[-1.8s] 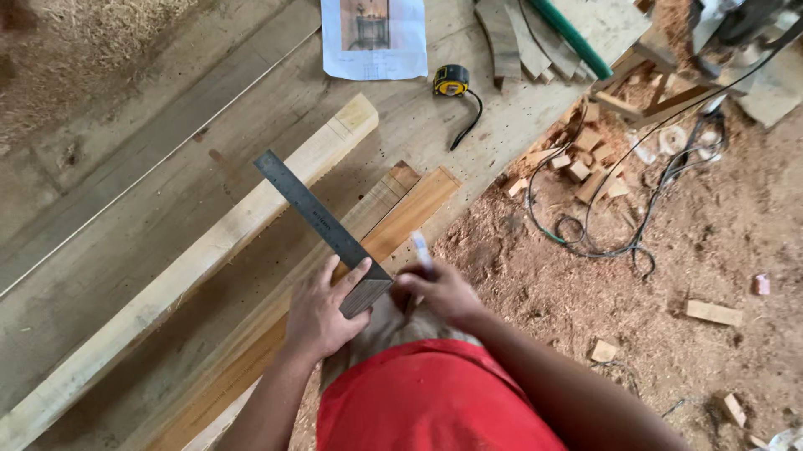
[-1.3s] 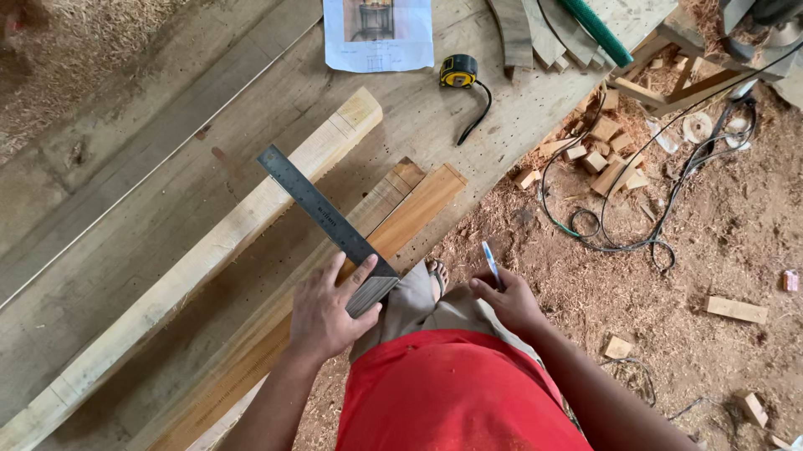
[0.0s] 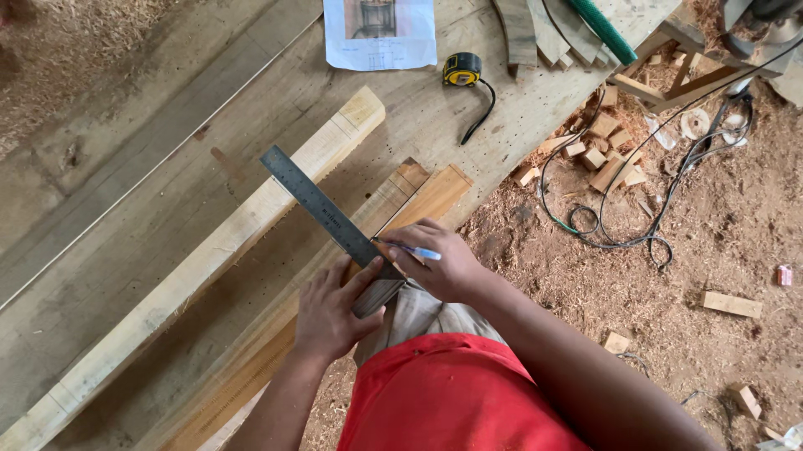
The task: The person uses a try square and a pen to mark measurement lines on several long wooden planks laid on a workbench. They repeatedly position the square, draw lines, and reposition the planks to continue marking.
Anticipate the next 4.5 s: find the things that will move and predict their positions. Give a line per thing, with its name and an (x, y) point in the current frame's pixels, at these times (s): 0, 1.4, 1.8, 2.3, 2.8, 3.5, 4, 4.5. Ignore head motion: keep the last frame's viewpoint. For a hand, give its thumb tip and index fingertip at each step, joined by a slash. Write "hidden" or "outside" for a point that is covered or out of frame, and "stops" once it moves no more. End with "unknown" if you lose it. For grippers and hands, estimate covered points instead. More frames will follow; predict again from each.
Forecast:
metal try square: (340, 227) (349, 218) (351, 219) (351, 219) (388, 199) (429, 174) stops
blue and white pen: (412, 249) (466, 276) (434, 241) (459, 275) (522, 282) (544, 271) (540, 273) (538, 274)
left hand: (381, 316)/(379, 259) (394, 307)/(387, 252) (389, 309)/(388, 252) (392, 305)/(389, 250) (427, 274)/(426, 221) (464, 250)/(463, 193) stops
right hand: (393, 253)/(383, 237) (448, 279)/(444, 271) (414, 245)/(409, 233) (449, 278)/(448, 273) (510, 283)/(505, 277) (532, 270)/(528, 267) (530, 273)/(525, 271) (527, 274)/(523, 273)

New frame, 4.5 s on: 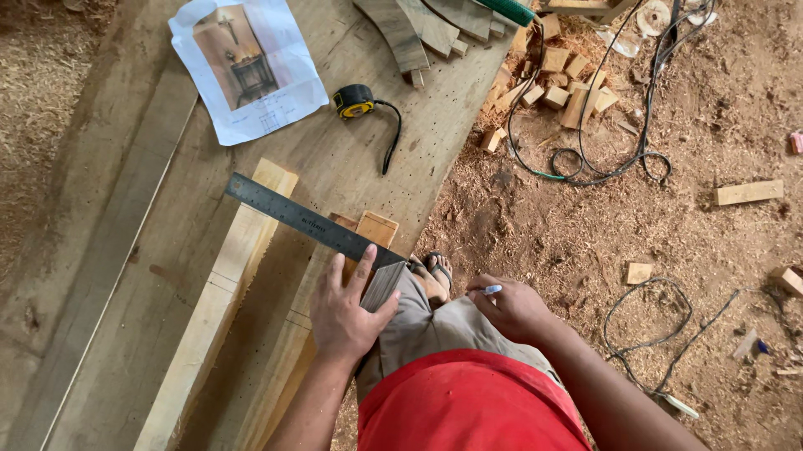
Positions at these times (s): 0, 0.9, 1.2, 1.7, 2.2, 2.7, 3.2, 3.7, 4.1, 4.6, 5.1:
metal try square: (333, 233) (331, 233) (331, 233) (327, 232) (327, 231) (331, 227) (295, 307) outside outside outside outside
blue and white pen: (486, 291) (472, 271) (457, 241) (392, 240) (389, 233) (486, 257) (436, 291) (257, 391) outside outside outside
left hand: (396, 295)/(372, 245) (397, 296)/(371, 246) (398, 296)/(372, 248) (393, 298)/(370, 248) (391, 300)/(371, 249) (397, 297)/(366, 256) (337, 394)/(307, 370) outside outside outside outside
right hand: (472, 295)/(472, 291) (456, 276)/(454, 270) (435, 244)/(430, 234) (375, 248)/(364, 234) (371, 241)/(365, 230) (462, 262)/(453, 252) (416, 310)/(416, 304) (261, 409)/(274, 390) outside outside outside

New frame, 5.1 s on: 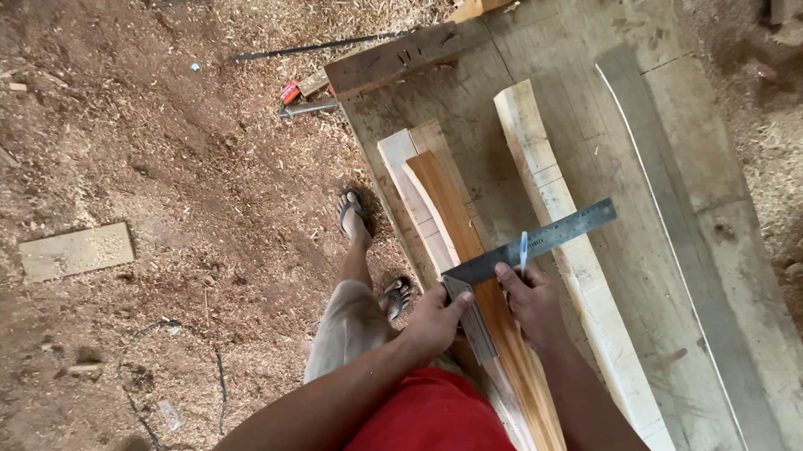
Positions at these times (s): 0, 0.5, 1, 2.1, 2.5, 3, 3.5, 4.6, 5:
metal try square: (512, 253) (515, 253) (514, 249) (509, 248) (506, 242) (504, 239) (502, 236) (498, 239) (561, 272)
blue and white pen: (523, 256) (527, 254) (553, 244) (566, 226) (517, 243) (517, 241) (513, 241) (552, 218) (518, 312)
left hand: (468, 294)/(473, 296) (472, 296)/(475, 297) (471, 292)/(472, 296) (466, 290)/(469, 295) (465, 282)/(471, 285) (461, 278)/(466, 283) (460, 277)/(465, 284) (456, 279)/(460, 285) (512, 320)/(515, 321)
right hand: (502, 267)/(503, 278) (505, 269)/(505, 279) (535, 248)/(524, 255) (539, 231)/(531, 247) (501, 258)/(499, 272) (497, 256)/(496, 268) (496, 256)/(494, 268) (522, 223)/(512, 226) (507, 339)/(525, 304)

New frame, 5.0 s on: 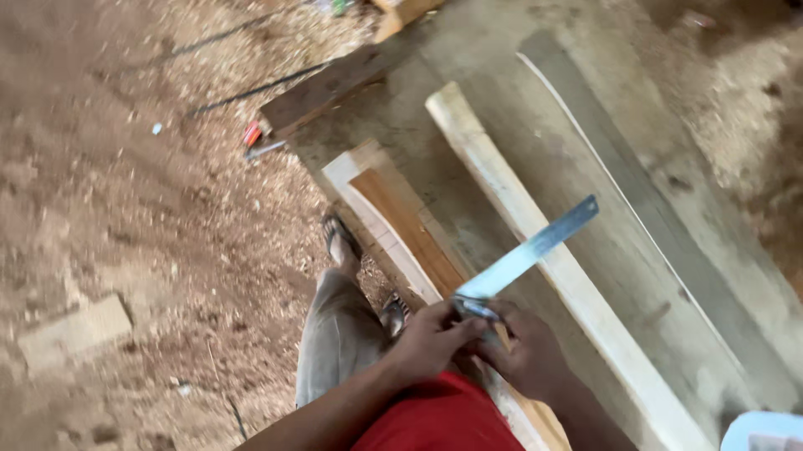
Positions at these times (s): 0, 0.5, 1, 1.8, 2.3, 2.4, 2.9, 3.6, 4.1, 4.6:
metal try square: (514, 263) outside outside outside outside outside outside outside outside outside
blue and white pen: (483, 312) outside outside outside outside outside outside outside outside outside
orange-brown wooden plank: (489, 332) (548, 383) (543, 348) (561, 322) (552, 332) stops
pale yellow wooden plank: (567, 273) (567, 273) (567, 273) (567, 273) (567, 273) (567, 273) (581, 279) (591, 360) (626, 420) (659, 447)
left hand: (478, 322)/(483, 320) (544, 404)/(579, 387) (572, 403)/(588, 356) (576, 356)/(593, 316) (595, 348)/(613, 322) (603, 336)/(632, 308) (609, 334)/(639, 306) (612, 390)/(596, 338) outside/(645, 441) outside
right hand: (477, 341)/(488, 302) outside outside outside outside outside outside outside outside outside

